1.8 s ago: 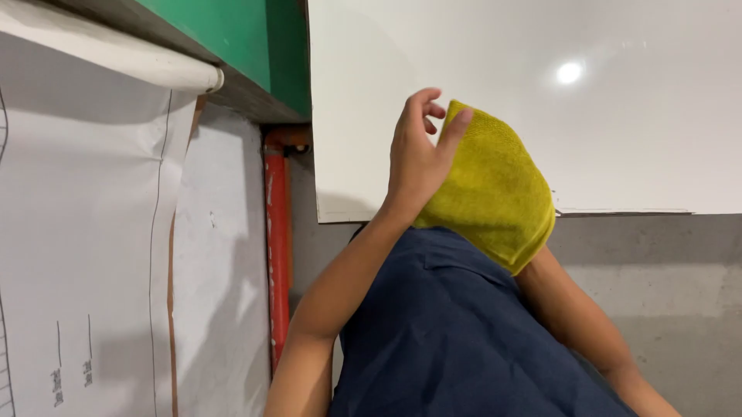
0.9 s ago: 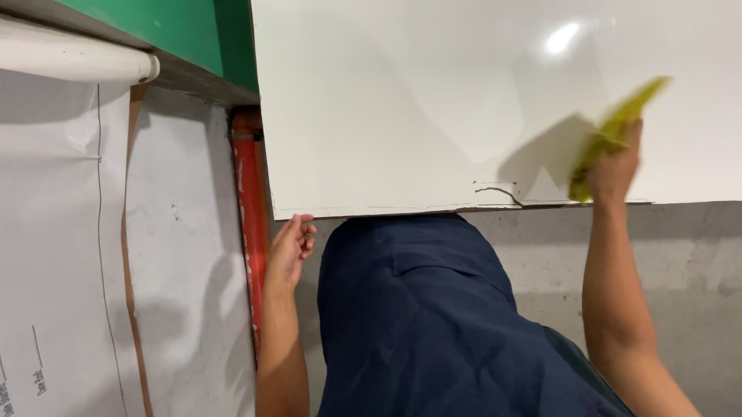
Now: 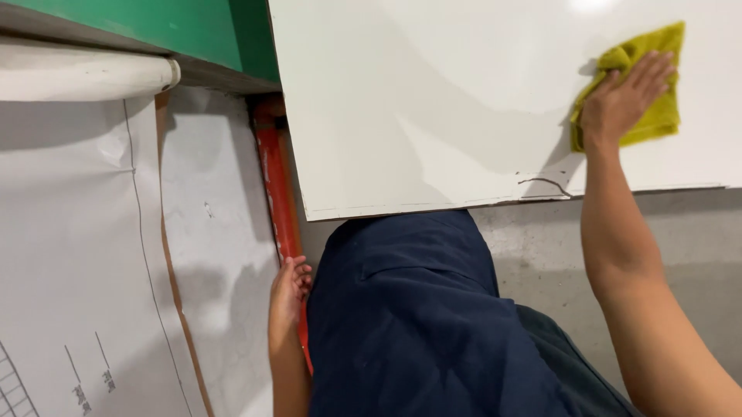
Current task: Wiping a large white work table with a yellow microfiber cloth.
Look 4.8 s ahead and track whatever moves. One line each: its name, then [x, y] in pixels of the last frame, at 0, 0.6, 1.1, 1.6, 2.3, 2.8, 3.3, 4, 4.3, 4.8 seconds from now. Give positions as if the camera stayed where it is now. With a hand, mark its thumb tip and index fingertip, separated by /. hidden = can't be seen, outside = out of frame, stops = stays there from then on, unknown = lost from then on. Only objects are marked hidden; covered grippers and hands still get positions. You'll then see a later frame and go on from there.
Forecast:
yellow microfiber cloth: [630, 89] [453, 191] [410, 99] [539, 116] [370, 134] outside [352, 109] [308, 13] [381, 105] [474, 24]
left hand: [286, 257]/[302, 257] [280, 164]/[284, 165] [255, 207]/[279, 210] [301, 205]/[317, 203] [289, 174]/[308, 180] [294, 162]/[308, 174] [297, 169]/[310, 180] [296, 163]/[310, 179] [296, 180]/[306, 193] [299, 177]/[309, 191]
right hand: [613, 70]/[653, 52] [433, 190]/[438, 159] [400, 96]/[423, 66] [515, 104]/[548, 82] [359, 140]/[355, 107] outside [334, 125]/[324, 94] [290, 19]/outside [364, 115]/[363, 83] [451, 12]/outside

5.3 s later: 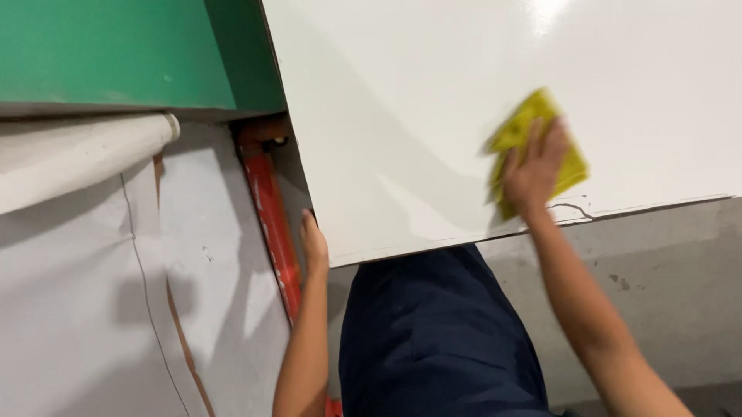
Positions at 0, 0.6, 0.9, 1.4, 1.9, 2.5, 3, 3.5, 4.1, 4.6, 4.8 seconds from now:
yellow microfiber cloth: [538, 153] [431, 191] [499, 107] [396, 209] [350, 123] hidden hidden hidden [447, 156] [387, 159] [379, 171]
left hand: [304, 216]/[322, 217] [345, 217]/[335, 205] [372, 201]/[333, 171] [300, 254]/[302, 253] [286, 273]/[295, 271] [287, 274]/[297, 275] [272, 273]/[287, 269] [272, 269]/[290, 262] [280, 184]/[286, 179] [274, 186]/[279, 183] [270, 191]/[278, 192]
right hand: [492, 157]/[515, 124] [407, 188]/[416, 154] [465, 102]/[493, 72] [373, 234]/[366, 204] [320, 132]/[319, 96] unknown

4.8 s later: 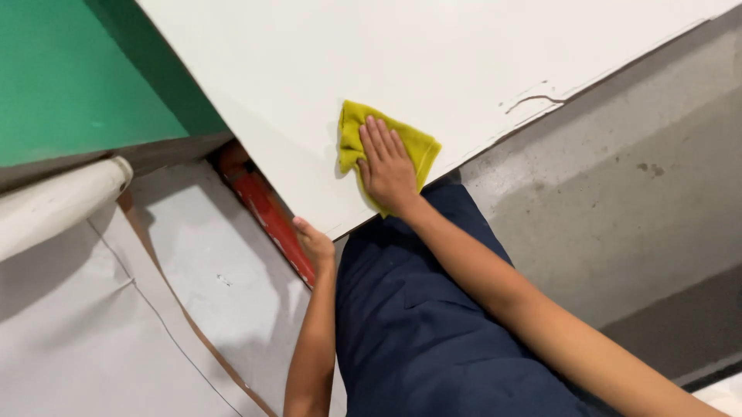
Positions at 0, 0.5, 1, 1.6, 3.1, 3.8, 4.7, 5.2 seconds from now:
yellow microfiber cloth: [385, 153] [608, 4] outside outside outside outside outside outside
left hand: [296, 220]/[306, 214] [297, 228]/[305, 229] [285, 223]/[302, 216] [284, 190]/[306, 192] [305, 172]/[322, 171] [308, 172]/[327, 172] [318, 174]/[336, 176] [312, 182]/[330, 186]
right hand: [366, 155]/[375, 119] outside outside outside outside outside outside outside

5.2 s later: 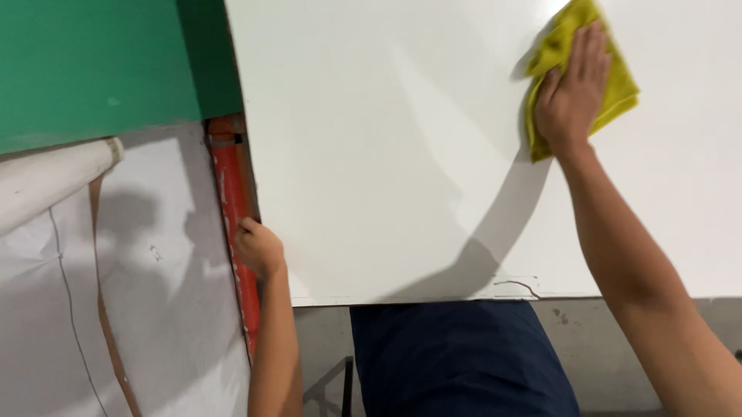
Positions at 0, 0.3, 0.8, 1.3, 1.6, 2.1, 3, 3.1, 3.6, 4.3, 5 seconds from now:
yellow microfiber cloth: [579, 79] [480, 87] [314, 101] outside [278, 84] [299, 196] [290, 110] [307, 65] [466, 181] [294, 107] [295, 274]
left hand: [244, 220]/[262, 227] [246, 218]/[258, 224] [234, 209]/[252, 217] [235, 197]/[252, 206] [240, 194]/[259, 202] [239, 192]/[228, 185] [314, 93]/[272, 68] [333, 55]/[292, 23] [473, 186]/[458, 153] [323, 97]/[282, 62] [317, 271]/[298, 245]

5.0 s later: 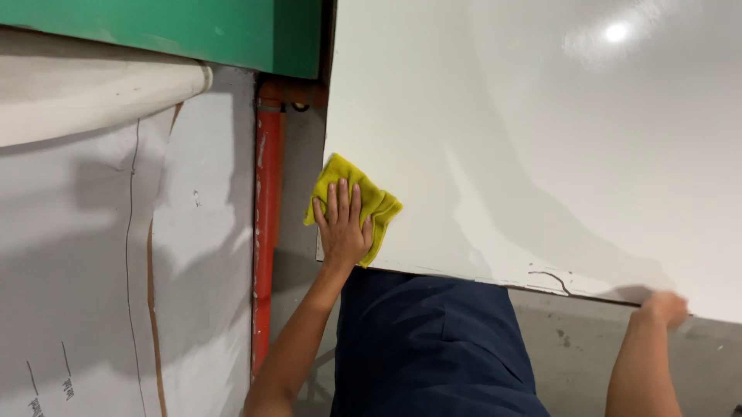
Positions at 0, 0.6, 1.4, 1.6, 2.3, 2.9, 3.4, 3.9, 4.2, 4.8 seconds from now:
yellow microfiber cloth: [351, 208] [431, 110] [353, 65] [469, 95] [337, 157] [498, 217] [578, 204] [476, 159] [562, 2] [625, 196]
left hand: [373, 211]/[360, 179] [436, 119]/[426, 82] [393, 65]/[356, 26] [493, 105]/[475, 61] [369, 158]/[345, 122] [506, 230]/[519, 196] [576, 211]/[591, 179] [495, 171]/[500, 133] [593, 3]/outside [613, 205]/[648, 177]
right hand: [677, 294]/[679, 304] [648, 311]/[629, 309] [642, 322]/[623, 314] [639, 323]/[617, 315] [636, 304]/[608, 296] [623, 275]/[593, 282] [584, 257]/[574, 277] [586, 266]/[575, 283] [589, 269]/[575, 286] [582, 268]/[568, 279]

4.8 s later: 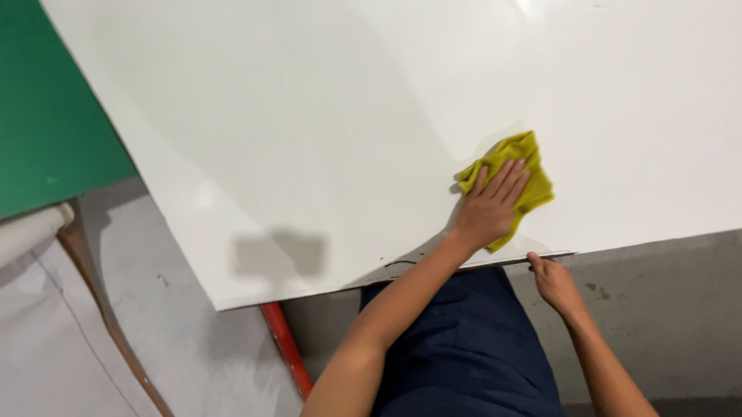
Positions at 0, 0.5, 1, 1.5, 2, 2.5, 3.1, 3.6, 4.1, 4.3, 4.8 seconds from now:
yellow microfiber cloth: [508, 189] [287, 61] [505, 205] [442, 153] [437, 211] [517, 163] [419, 153] [508, 178] [384, 92] [431, 31] [478, 174]
left hand: [504, 199]/[516, 165] [315, 52]/[276, 26] [508, 222]/[521, 188] [465, 163]/[439, 131] [465, 212]/[445, 183] [534, 182]/[531, 145] [440, 142]/[408, 126] [527, 192]/[518, 157] [403, 80]/[374, 58] [449, 31]/[420, 2] [493, 182]/[498, 149]
right hand: [529, 254]/[530, 265] [537, 256]/[538, 269] [541, 255]/[539, 267] [500, 260]/[501, 270] [609, 286]/[612, 286] [649, 192]/[618, 182] [658, 190]/[617, 196] [633, 194]/[600, 203] [629, 197]/[598, 207] stops

